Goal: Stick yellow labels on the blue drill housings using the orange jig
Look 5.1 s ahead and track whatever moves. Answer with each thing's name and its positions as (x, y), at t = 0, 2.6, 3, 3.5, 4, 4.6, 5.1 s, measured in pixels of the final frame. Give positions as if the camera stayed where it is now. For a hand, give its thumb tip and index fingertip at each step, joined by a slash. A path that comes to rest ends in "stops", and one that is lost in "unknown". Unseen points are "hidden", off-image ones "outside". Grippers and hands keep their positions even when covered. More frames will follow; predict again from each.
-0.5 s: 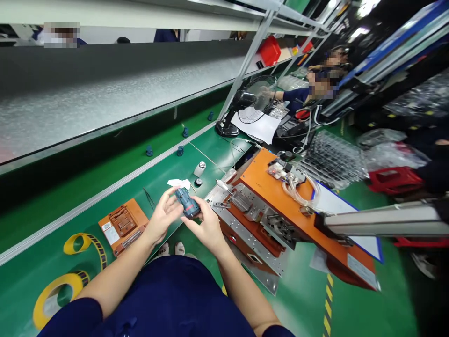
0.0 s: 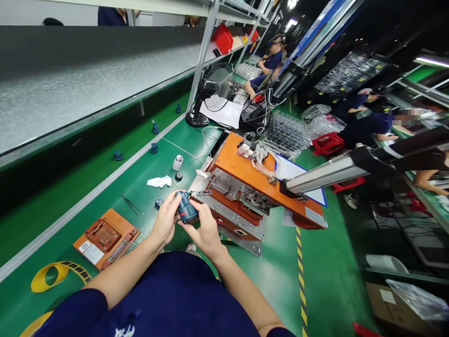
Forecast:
blue drill housing: (185, 208) (245, 217) (253, 216) (243, 217) (237, 231) (241, 235) (243, 237)
left hand: (182, 195)/(185, 192) (305, 294)/(352, 293) (253, 218)/(246, 214) (252, 222)/(245, 217) (241, 238)/(237, 227) (242, 242)/(239, 229) (242, 244)/(240, 230)
right hand: (183, 221)/(189, 201) (240, 228)/(247, 212) (247, 227)/(258, 212) (254, 224)/(253, 217) (242, 231)/(240, 226) (249, 233)/(243, 230) (252, 233)/(246, 232)

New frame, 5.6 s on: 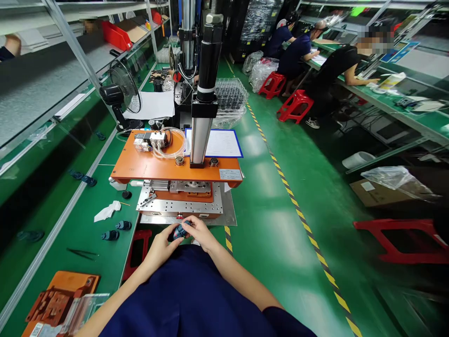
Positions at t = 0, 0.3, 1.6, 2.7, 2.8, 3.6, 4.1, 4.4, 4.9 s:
blue drill housing: (180, 230) (180, 230) (174, 215) hidden hidden hidden hidden hidden hidden
blue drill housing: hidden hidden (197, 189) (229, 203) (220, 209) (148, 257) outside outside outside
blue drill housing: (30, 235) (30, 235) (30, 235) (30, 235) (30, 235) (30, 235) (30, 235) (30, 235) outside
left hand: (182, 238)/(181, 224) (183, 239)/(182, 224) (175, 221)/(172, 211) unknown
right hand: (182, 224)/(182, 225) (183, 224)/(184, 225) (199, 190)/(198, 186) (232, 201)/(225, 202) unknown

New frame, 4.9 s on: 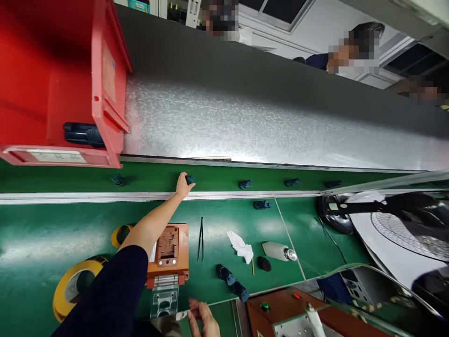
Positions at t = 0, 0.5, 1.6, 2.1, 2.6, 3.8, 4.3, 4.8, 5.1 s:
blue drill housing: (189, 179) (174, 228) (167, 245) stops
black tweezers: (201, 239) (201, 239) (201, 239) (201, 237) (205, 234) (158, 239) (187, 238) stops
yellow label roll: (79, 288) (79, 288) (79, 288) (79, 288) (79, 288) (84, 289) (82, 287) (88, 285) (88, 285)
clear hinged jig lid: (164, 302) (164, 302) (164, 309) (169, 264) (168, 261) stops
left hand: (195, 183)/(189, 174) (174, 214)/(183, 219) (152, 329)/(150, 313) (160, 266)/(163, 254) (143, 236)/(139, 234) (137, 257)/(130, 267) (139, 237)/(128, 226) (168, 289)/(173, 275) (168, 288)/(172, 275)
right hand: (190, 311)/(187, 304) (196, 292)/(193, 288) (167, 261)/(167, 232) (197, 244)/(205, 234) (204, 246)/(206, 241) (148, 246)/(152, 241) (177, 241)/(179, 239) (181, 243)/(183, 241) (180, 243)/(182, 241)

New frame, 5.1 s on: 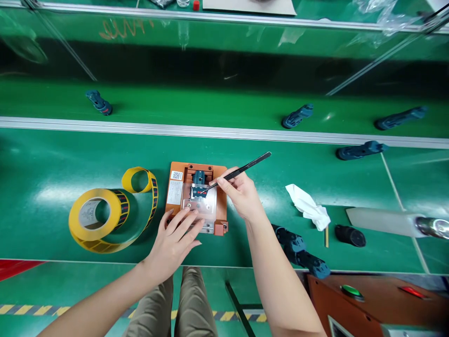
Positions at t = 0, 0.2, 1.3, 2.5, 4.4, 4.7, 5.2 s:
blue drill housing: (199, 183) (199, 183) (199, 183) (197, 187) hidden outside (196, 266)
blue drill housing: (311, 263) (311, 263) (311, 263) (311, 263) (311, 263) (311, 263) (308, 239)
black tweezers: (236, 173) (236, 173) (248, 180) (249, 190) stops
clear hinged jig lid: (199, 204) (198, 204) (202, 204) (195, 250) hidden hidden (197, 261)
left hand: (197, 237)/(203, 222) (197, 237)/(203, 222) (201, 217)/(197, 188) (188, 259)/(195, 245) unknown
right hand: (218, 179)/(221, 179) (219, 179)/(221, 179) (244, 190)/(242, 184) (207, 193)/(201, 186) unknown

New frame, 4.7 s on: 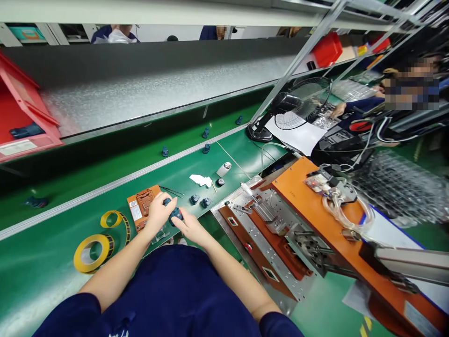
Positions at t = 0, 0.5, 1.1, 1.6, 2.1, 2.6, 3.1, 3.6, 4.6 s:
blue drill housing: (173, 213) (152, 223) (153, 214) (163, 204) (180, 209) (201, 224) (249, 257) (255, 265) (258, 274)
blue drill housing: (194, 198) (193, 198) (205, 168) stops
blue drill housing: (206, 202) (203, 196) (214, 168) stops
left hand: (176, 198)/(171, 205) (156, 209)/(151, 218) (156, 204)/(151, 214) (167, 197)/(162, 204) (188, 199)/(185, 201) (210, 222)/(207, 225) (238, 263)/(241, 252) (245, 270)/(248, 255) (245, 275)/(250, 261)
right hand: (175, 216)/(175, 211) (191, 199)/(192, 193) (204, 168)/(206, 165) (206, 174)/(207, 169) (182, 215)/(183, 210) (206, 229)/(206, 229) (247, 257)/(246, 250) (259, 262)/(254, 258) (259, 269)/(255, 265)

